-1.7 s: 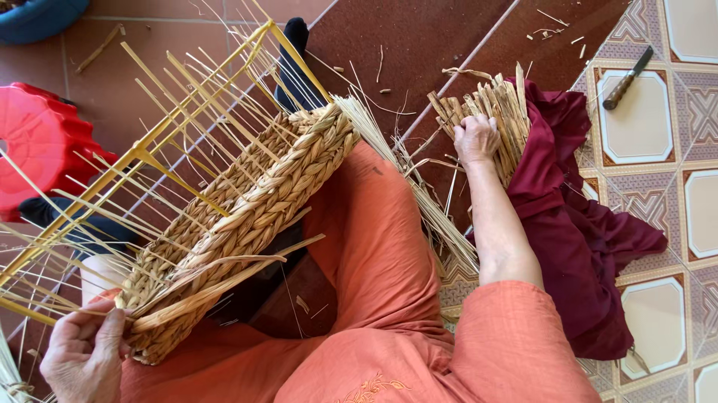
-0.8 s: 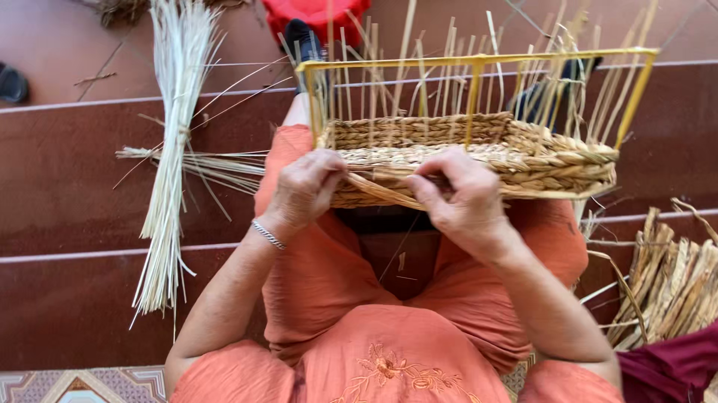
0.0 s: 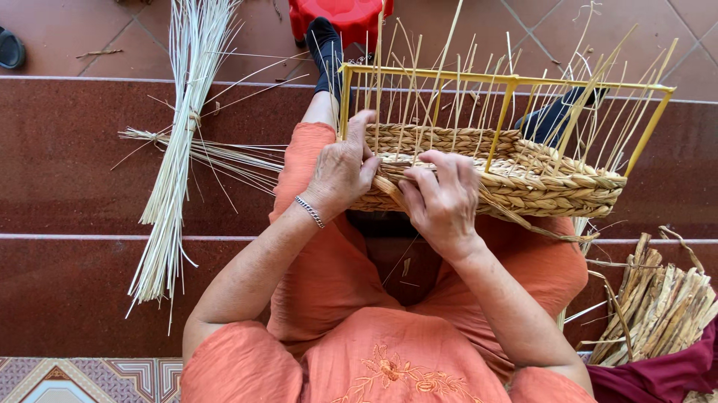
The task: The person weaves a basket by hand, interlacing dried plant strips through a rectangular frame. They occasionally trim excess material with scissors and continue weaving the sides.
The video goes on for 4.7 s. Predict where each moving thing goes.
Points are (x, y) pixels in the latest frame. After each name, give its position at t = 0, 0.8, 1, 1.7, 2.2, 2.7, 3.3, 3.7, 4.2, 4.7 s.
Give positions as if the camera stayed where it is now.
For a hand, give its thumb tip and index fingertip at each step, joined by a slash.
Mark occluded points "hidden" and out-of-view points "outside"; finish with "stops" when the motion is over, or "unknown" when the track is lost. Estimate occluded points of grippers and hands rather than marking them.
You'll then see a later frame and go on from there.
dried plant strip: (505, 210) (534, 151) (538, 155) (519, 214) (517, 207) hidden hidden hidden hidden hidden
left hand: (374, 159)/(369, 123) (393, 192)/(395, 173) (411, 175)/(398, 168) (396, 155)/(389, 141) (403, 157)/(410, 155) (404, 192)/(416, 171) (402, 186)/(409, 178) (410, 157)/(404, 141) (412, 159)/(420, 151) (436, 197)/(431, 173)
right hand: (400, 185)/(412, 180) (437, 151)/(439, 154) (441, 164)/(447, 164) (423, 181)/(438, 173) (436, 207)/(441, 187) (448, 161)/(454, 162) (423, 171)/(441, 163) (431, 178)/(447, 175) (440, 191)/(444, 186) (444, 176)/(446, 168)

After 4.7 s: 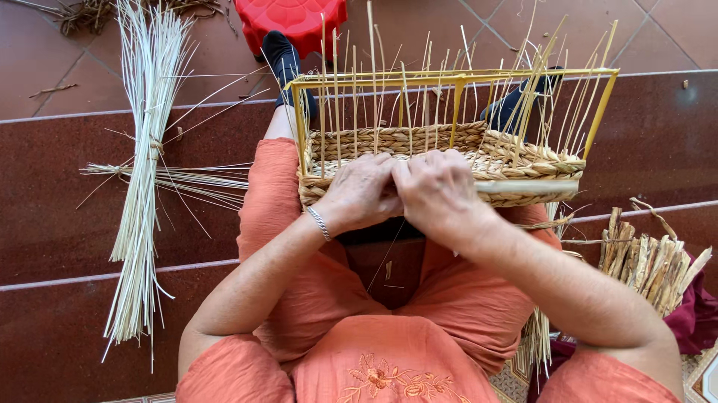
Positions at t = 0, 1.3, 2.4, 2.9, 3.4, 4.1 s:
left hand: (403, 199)/(395, 176) (382, 193)/(391, 183) (388, 159)/(377, 129) (390, 164)/(394, 160) (421, 195)/(406, 180) (401, 170)/(397, 156)
right hand: (407, 178)/(408, 170) (404, 178)/(416, 165) (428, 188)/(445, 185) (445, 192)/(451, 186) (449, 165)/(454, 167) (428, 175)/(445, 171)

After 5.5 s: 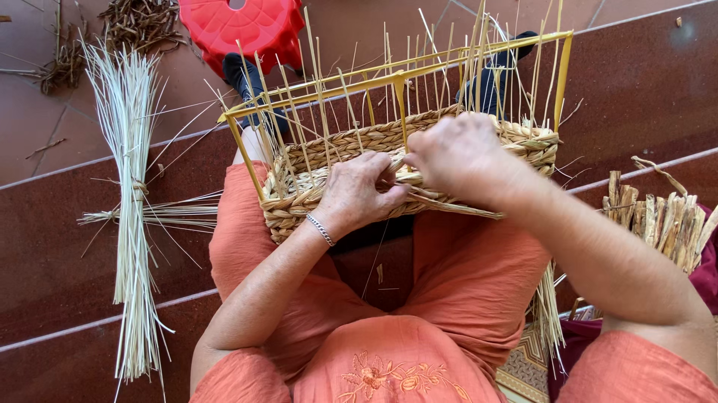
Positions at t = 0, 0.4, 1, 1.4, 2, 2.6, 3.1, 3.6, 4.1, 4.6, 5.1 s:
dried plant strip: hidden hidden hidden (645, 227) (676, 183) (553, 191) (550, 194) (560, 205) (555, 206) (557, 207) (560, 213)
left hand: (393, 183)/(384, 180) (383, 183)/(381, 173) (367, 161)/(365, 155) (359, 162)/(355, 154) (375, 169)/(376, 163) (377, 198)/(379, 192) (382, 164)/(372, 142) (387, 180)/(394, 155) (391, 144)/(384, 143) (392, 165)/(398, 156) (398, 179)/(400, 173)
right hand: (409, 160)/(427, 161) (397, 166)/(415, 157) (457, 203)/(460, 200) (621, 203)/(619, 209) (695, 129)/(704, 134) (396, 180)/(412, 173) (411, 182)/(421, 167) (434, 172)/(421, 162) (410, 136)/(405, 130) (413, 150)/(410, 143) (420, 150)/(419, 135)

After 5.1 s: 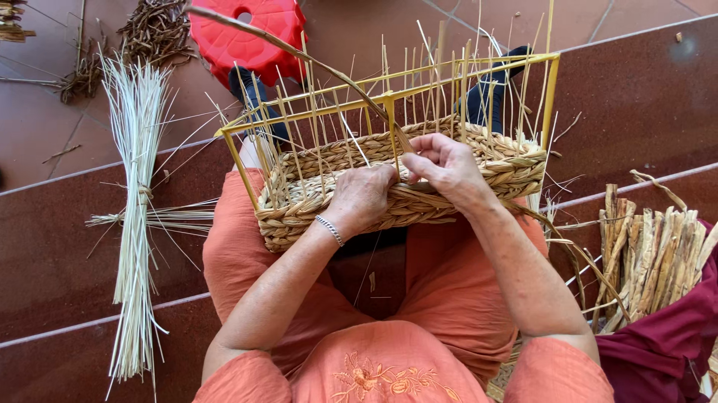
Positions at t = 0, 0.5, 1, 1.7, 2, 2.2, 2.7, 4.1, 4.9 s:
woven basket with yellow frame: (398, 177) (403, 172) (370, 187) stops
left hand: (390, 187)/(392, 182) (263, 189)/(254, 190) (220, 175)/(218, 186) (353, 191)/(370, 171) (364, 191)/(379, 190) (373, 185)/(380, 186) (375, 191)/(381, 192) (388, 196)/(385, 187) (396, 182)/(410, 173)
right hand: (410, 159)/(410, 145) (447, 159)/(440, 161) (443, 216)/(428, 221) (494, 220)/(488, 221) (416, 234)/(422, 223) (415, 222)/(417, 212) (417, 191)/(439, 185) (415, 190)/(431, 182) (423, 224)/(436, 214)

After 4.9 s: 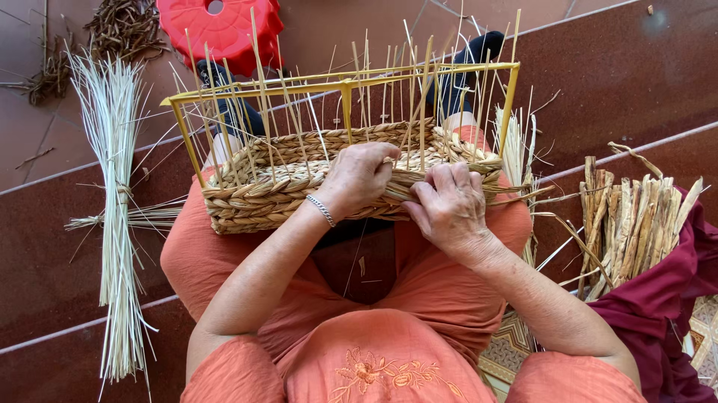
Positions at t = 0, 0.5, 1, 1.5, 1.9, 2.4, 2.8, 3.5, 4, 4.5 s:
dried plant strip: hidden hidden hidden hidden hidden hidden (656, 215) (543, 200) (519, 171) (503, 176)
left hand: (379, 164)/(392, 154) (392, 194)/(402, 168) (390, 180)/(399, 157) (384, 165)/(371, 164) (377, 158)/(371, 144) (378, 160)/(372, 150) (378, 164)/(373, 155) (375, 180)/(378, 175) (382, 182)/(381, 180) (386, 157)/(389, 138)
right hand: (407, 203)/(419, 193) (398, 174)/(396, 170) (410, 170)/(417, 166) (417, 175)/(435, 176) (571, 172)/(571, 175) (614, 204)/(605, 209) (645, 198)/(649, 201) (439, 170)/(445, 170) (396, 176)/(416, 178) (431, 206)/(445, 196)

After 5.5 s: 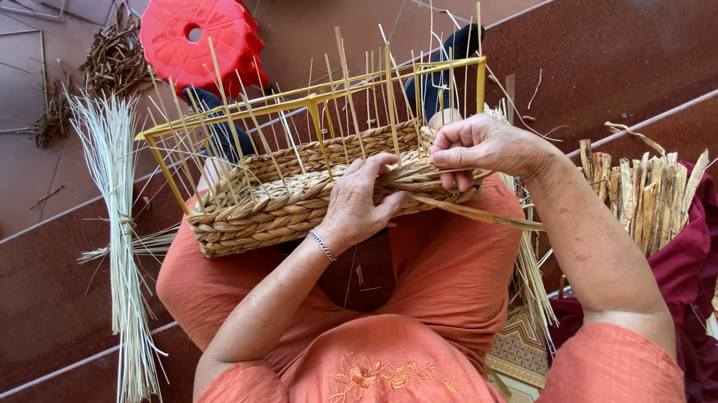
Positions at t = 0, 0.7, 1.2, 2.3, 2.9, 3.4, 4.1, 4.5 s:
left hand: (397, 191)/(392, 161) (408, 174)/(401, 154) (373, 198)/(379, 190) (389, 191)/(399, 163) (413, 173)/(406, 158) (393, 190)/(389, 188) (396, 163)/(399, 158) (403, 167)/(411, 153)
right hand: (438, 157)/(438, 165) (481, 100)/(437, 130) (393, 175)/(415, 168) (443, 181)/(447, 171) (443, 164)/(446, 171) (406, 166)/(430, 162) (454, 197)/(450, 186) (442, 200)/(450, 192)

